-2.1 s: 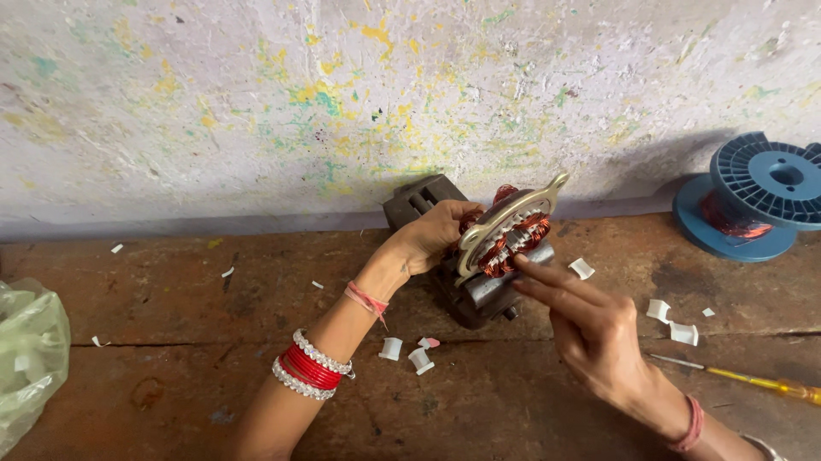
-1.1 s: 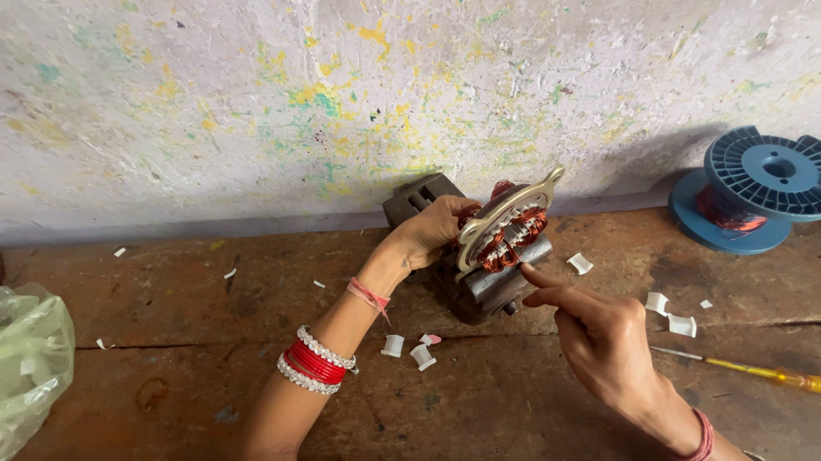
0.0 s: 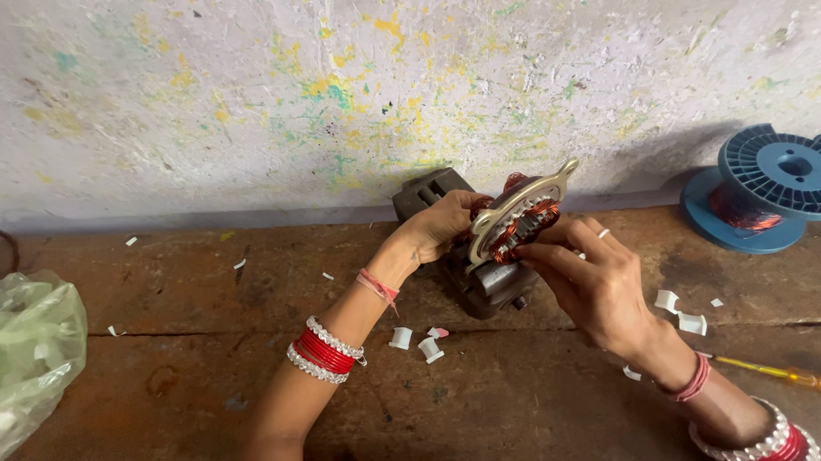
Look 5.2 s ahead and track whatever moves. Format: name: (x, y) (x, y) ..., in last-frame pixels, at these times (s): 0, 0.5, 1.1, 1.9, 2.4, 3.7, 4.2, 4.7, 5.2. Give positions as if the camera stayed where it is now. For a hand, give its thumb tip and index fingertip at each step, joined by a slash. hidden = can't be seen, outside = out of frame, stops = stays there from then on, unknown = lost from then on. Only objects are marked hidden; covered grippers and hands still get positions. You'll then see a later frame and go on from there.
left hand: (500, 223)/(510, 216) (495, 227)/(509, 217) (494, 226)/(509, 214) (498, 226)/(508, 214) (497, 225)/(503, 215) (481, 229)/(487, 221) (482, 227)/(485, 219) (482, 227)/(477, 215) (488, 227)/(501, 206)
right hand: (532, 264)/(524, 247) (566, 257)/(520, 242) (539, 257)/(596, 184) (525, 263)/(523, 214) (520, 261)/(516, 214) (577, 329)/(566, 296) (576, 341)/(550, 314) (556, 257)/(548, 259) (524, 223)/(535, 225)

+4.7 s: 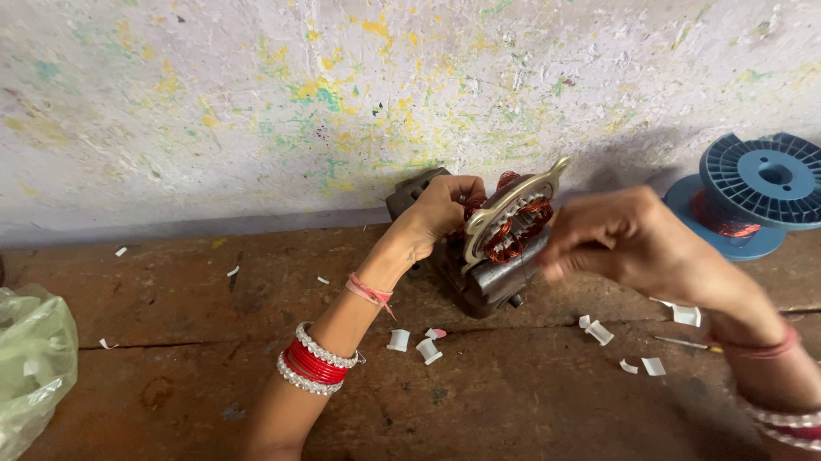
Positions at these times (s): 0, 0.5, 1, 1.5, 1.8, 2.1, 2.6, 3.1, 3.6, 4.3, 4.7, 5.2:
left hand: (474, 226)/(470, 215) (481, 227)/(494, 206) (480, 224)/(498, 215) (465, 229)/(500, 220) (473, 230)/(505, 217) (482, 234)/(505, 220) (490, 226)/(510, 214) (485, 228)/(494, 216) (485, 225)/(487, 216) (461, 226)/(483, 210) (464, 226)/(484, 221) (477, 229)/(495, 220)
right hand: (551, 256)/(543, 258) (517, 223)/(528, 224) (525, 220)/(526, 220) (524, 219)/(518, 215) (529, 231)/(521, 221) (506, 275)/(516, 254) (516, 257)/(518, 253) (522, 257)/(523, 251) (522, 260)/(520, 258) (519, 271)/(517, 263) (521, 274)/(517, 263) (515, 282)/(514, 269)

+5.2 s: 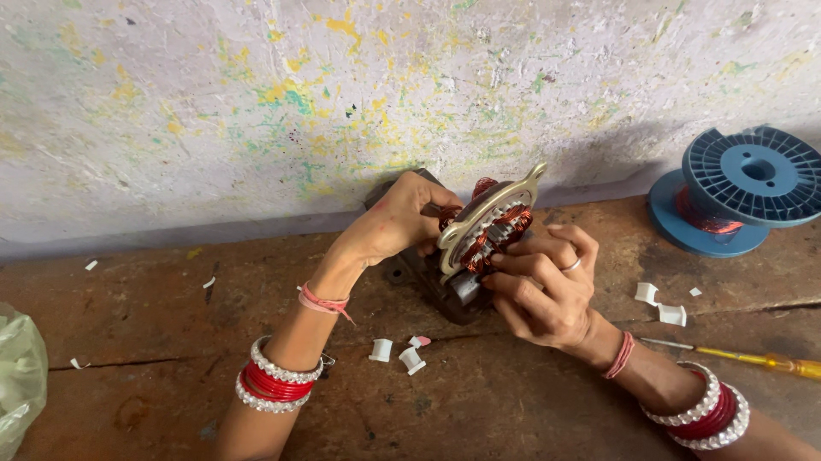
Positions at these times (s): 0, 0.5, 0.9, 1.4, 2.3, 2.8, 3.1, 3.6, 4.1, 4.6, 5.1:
thin copper wire strand: hidden hidden hidden hidden hidden hidden hidden hidden (492, 251) (491, 249) (515, 262)
left hand: (456, 234)/(475, 225) (458, 238)/(465, 230) (462, 238)/(455, 231) (451, 238)/(458, 232) (454, 237)/(461, 230) (456, 233)/(464, 225) (465, 234)/(476, 218) (469, 237)/(477, 226) (465, 238)/(471, 223) (463, 232)/(472, 219) (460, 234)/(475, 216)
right hand: (495, 289)/(492, 277) (498, 287)/(490, 276) (497, 288)/(488, 280) (505, 281)/(514, 265) (521, 270)/(508, 248) (520, 275)/(501, 246) (523, 273)/(499, 245) (521, 272)/(499, 251) (526, 276)/(492, 256) (525, 284)/(491, 255) (570, 302)/(549, 268)

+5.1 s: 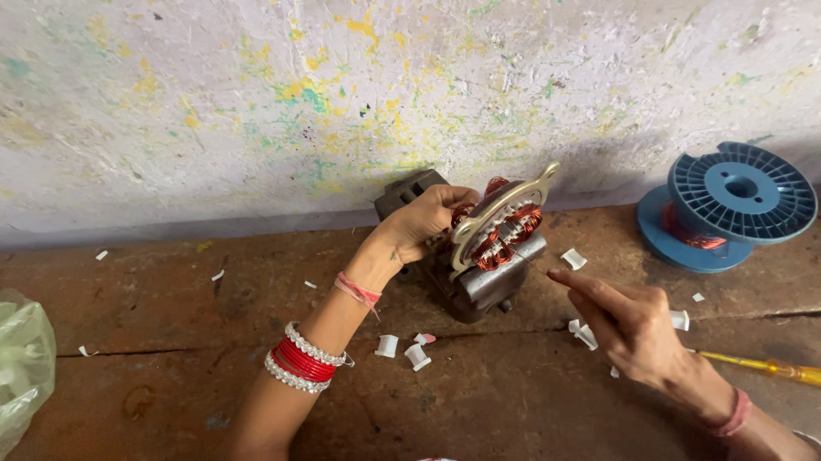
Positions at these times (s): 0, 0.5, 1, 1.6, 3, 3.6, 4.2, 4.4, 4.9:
blue plastic spool of copper wire: (720, 207) (720, 207) (702, 195) (713, 191) (728, 193) stops
thin copper wire strand: (526, 260) (525, 267) (525, 267) (525, 267) (526, 270) (534, 281) hidden hidden hidden
left hand: (471, 233)/(486, 216) (475, 231)/(483, 218) (476, 230)/(490, 214) (476, 228)/(483, 217) (474, 229)/(483, 219) (470, 237)/(482, 216) (480, 226)/(498, 213) (481, 229)/(498, 218) (485, 237)/(502, 222)
right hand: (579, 300)/(559, 267) (656, 189)/(681, 176) (719, 217)/(712, 147) (731, 193)/(727, 139) (542, 297)/(519, 251) (565, 305)/(557, 291) (510, 221)/(544, 241) (508, 218)/(541, 240) (523, 227)/(540, 227)

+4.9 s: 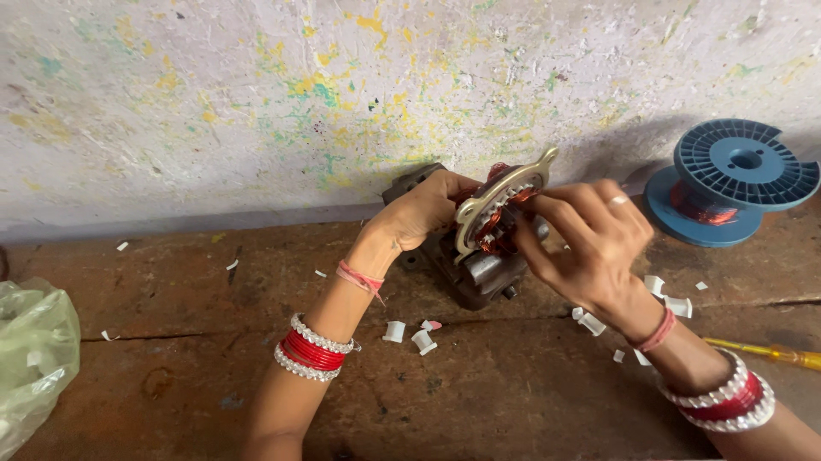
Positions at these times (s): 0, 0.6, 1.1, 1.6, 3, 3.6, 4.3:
left hand: (483, 223)/(499, 208) (483, 226)/(503, 208) (479, 219)/(492, 208) (458, 214)/(480, 200) (468, 194)/(475, 197) (480, 195)/(485, 198) (476, 217)/(489, 207)
right hand: (518, 210)/(534, 209) (510, 254)/(512, 238) (511, 249)/(514, 235) (523, 252)/(505, 235) (524, 252)/(503, 238) stops

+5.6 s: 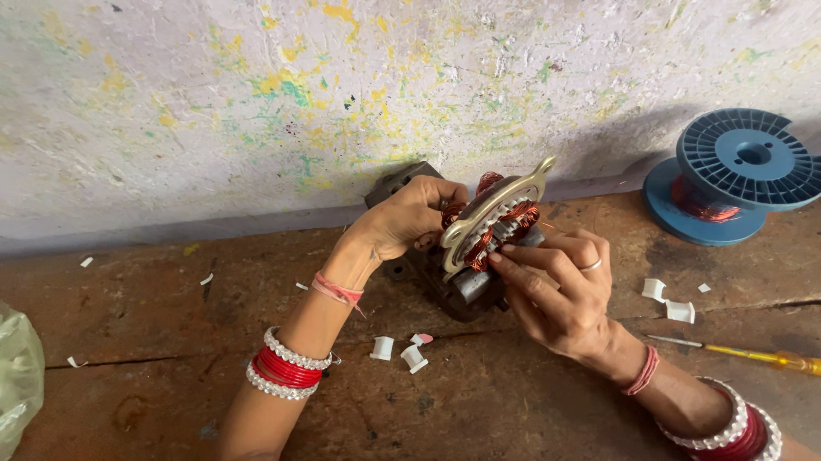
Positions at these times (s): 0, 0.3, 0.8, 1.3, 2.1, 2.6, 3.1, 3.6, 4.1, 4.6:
thin copper wire strand: (546, 225) (549, 224) (547, 225) (548, 226) (546, 228) (517, 248) (513, 252) (518, 256) (509, 247) (512, 254)
right hand: (503, 275)/(496, 254) (508, 273)/(500, 254) (511, 281)/(496, 251) (511, 278)/(498, 255) (512, 285)/(499, 259) (522, 244)/(557, 213) (530, 261)/(531, 258) (546, 275)/(557, 282) (528, 257)/(514, 244) (560, 262)/(532, 266)

